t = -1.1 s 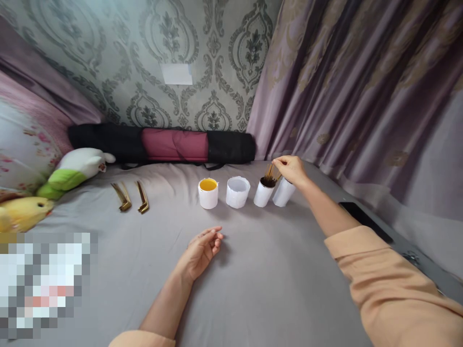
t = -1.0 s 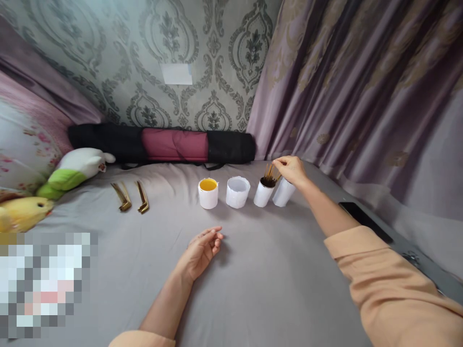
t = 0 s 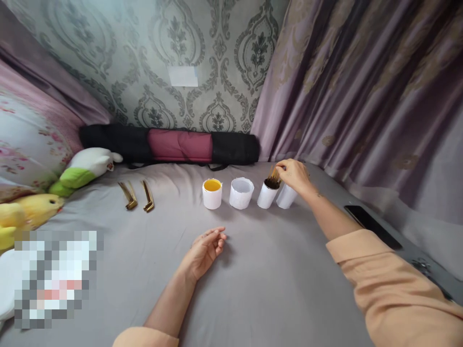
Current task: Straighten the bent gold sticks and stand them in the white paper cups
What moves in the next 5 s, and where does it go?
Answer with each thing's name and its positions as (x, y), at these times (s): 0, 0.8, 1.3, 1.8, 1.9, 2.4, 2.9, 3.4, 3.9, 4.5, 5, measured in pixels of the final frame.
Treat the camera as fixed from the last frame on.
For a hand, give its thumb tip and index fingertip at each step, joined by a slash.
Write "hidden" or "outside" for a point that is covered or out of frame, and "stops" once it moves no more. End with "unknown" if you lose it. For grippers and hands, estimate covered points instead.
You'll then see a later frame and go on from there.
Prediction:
left hand: (221, 232)/(224, 228) (219, 230)/(222, 228) (219, 230)/(222, 228) (219, 230)/(221, 229) (219, 230)/(221, 229) (212, 225)/(213, 225) (191, 214)/(190, 215) (160, 208)/(161, 207) (146, 203)/(148, 203) (148, 202)/(150, 201) (148, 203)/(151, 201)
right hand: (279, 167)/(276, 165) (283, 161)/(279, 160) (266, 173)/(261, 173) (236, 208)/(233, 211) (233, 211)/(230, 214) (227, 212)/(226, 219) stops

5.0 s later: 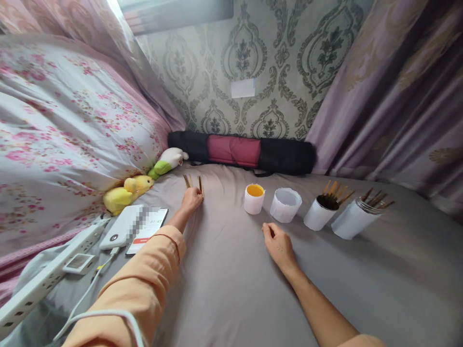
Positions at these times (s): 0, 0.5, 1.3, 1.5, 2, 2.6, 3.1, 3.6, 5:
gold stick: hidden (201, 186) (201, 186) (203, 188) (204, 192) (206, 194) (209, 197) (223, 202) (234, 209)
left hand: (200, 195)/(202, 195) (200, 196)/(202, 197) (205, 194)/(205, 194) (206, 195)/(205, 194) (208, 200)/(208, 197) (213, 206)/(214, 202) (216, 210)/(218, 207) (232, 217)/(233, 213) (248, 227)/(250, 225)

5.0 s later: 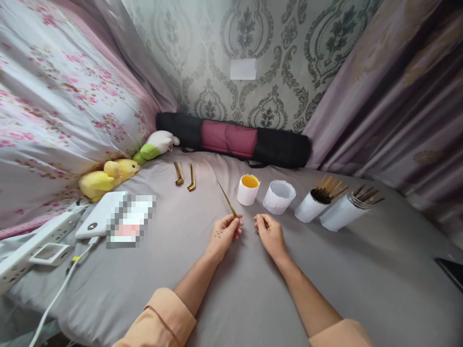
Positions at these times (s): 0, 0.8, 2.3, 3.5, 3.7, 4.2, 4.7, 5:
gold stick: (228, 200) (238, 195) (266, 210) (267, 213) stops
left hand: (241, 218)/(243, 216) (239, 223)/(245, 217) (240, 232)/(249, 225) (242, 230)/(247, 225) (245, 231)/(248, 226) (250, 236)/(252, 229) (253, 239)/(256, 233) (255, 242)/(258, 236)

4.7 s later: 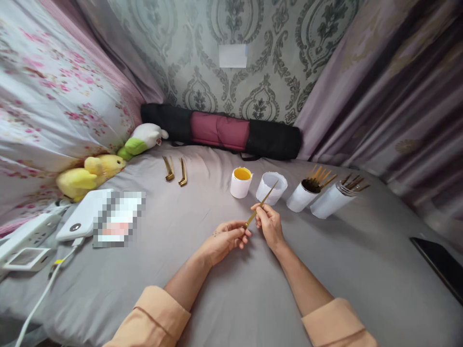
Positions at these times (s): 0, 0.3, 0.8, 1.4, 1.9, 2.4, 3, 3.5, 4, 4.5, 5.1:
gold stick: (261, 203) (261, 206) (261, 205) (263, 207) (264, 207) (264, 207) (265, 207) (277, 195) (295, 176) (300, 171) (293, 173)
right hand: (258, 208)/(253, 210) (259, 209)/(254, 211) (259, 208)/(253, 211) (271, 197)/(263, 201) (284, 182)/(277, 187) (283, 178)/(278, 184) (283, 179)/(280, 185) (303, 167)/(299, 174) (338, 149)/(330, 157) (340, 148)/(333, 155) (319, 152)/(313, 156)

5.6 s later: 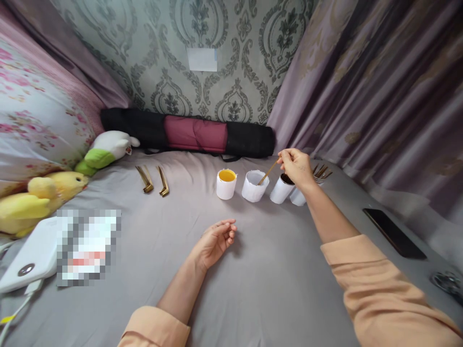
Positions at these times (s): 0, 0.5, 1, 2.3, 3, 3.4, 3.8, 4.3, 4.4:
gold stick: (269, 171) (264, 173) (261, 173) (257, 174) stops
right hand: (282, 151)/(278, 155) (271, 155)/(268, 159) (267, 157)/(263, 161) (261, 159)/(258, 162) (258, 162)/(256, 164) (260, 164)/(258, 165) (265, 167)/(261, 167) (268, 176)/(263, 179) (268, 177)/(263, 180)

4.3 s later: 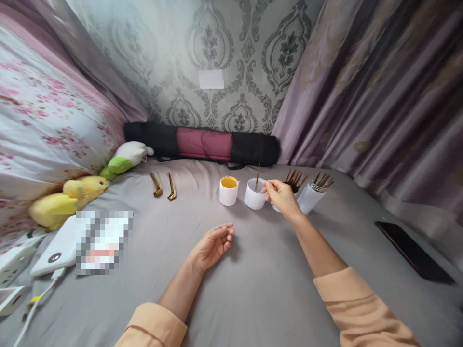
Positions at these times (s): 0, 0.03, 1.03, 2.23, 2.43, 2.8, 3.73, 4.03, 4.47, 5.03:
left hand: (228, 229)/(232, 225) (228, 229)/(232, 225) (229, 228)/(233, 225) (181, 193)/(181, 193) (175, 192)/(176, 192) (175, 192)/(174, 193) (176, 191)/(176, 194) (180, 194)/(177, 196) stops
right hand: (267, 183)/(262, 186) (266, 184)/(262, 187) (241, 211)/(237, 219) (241, 215)/(238, 222) stops

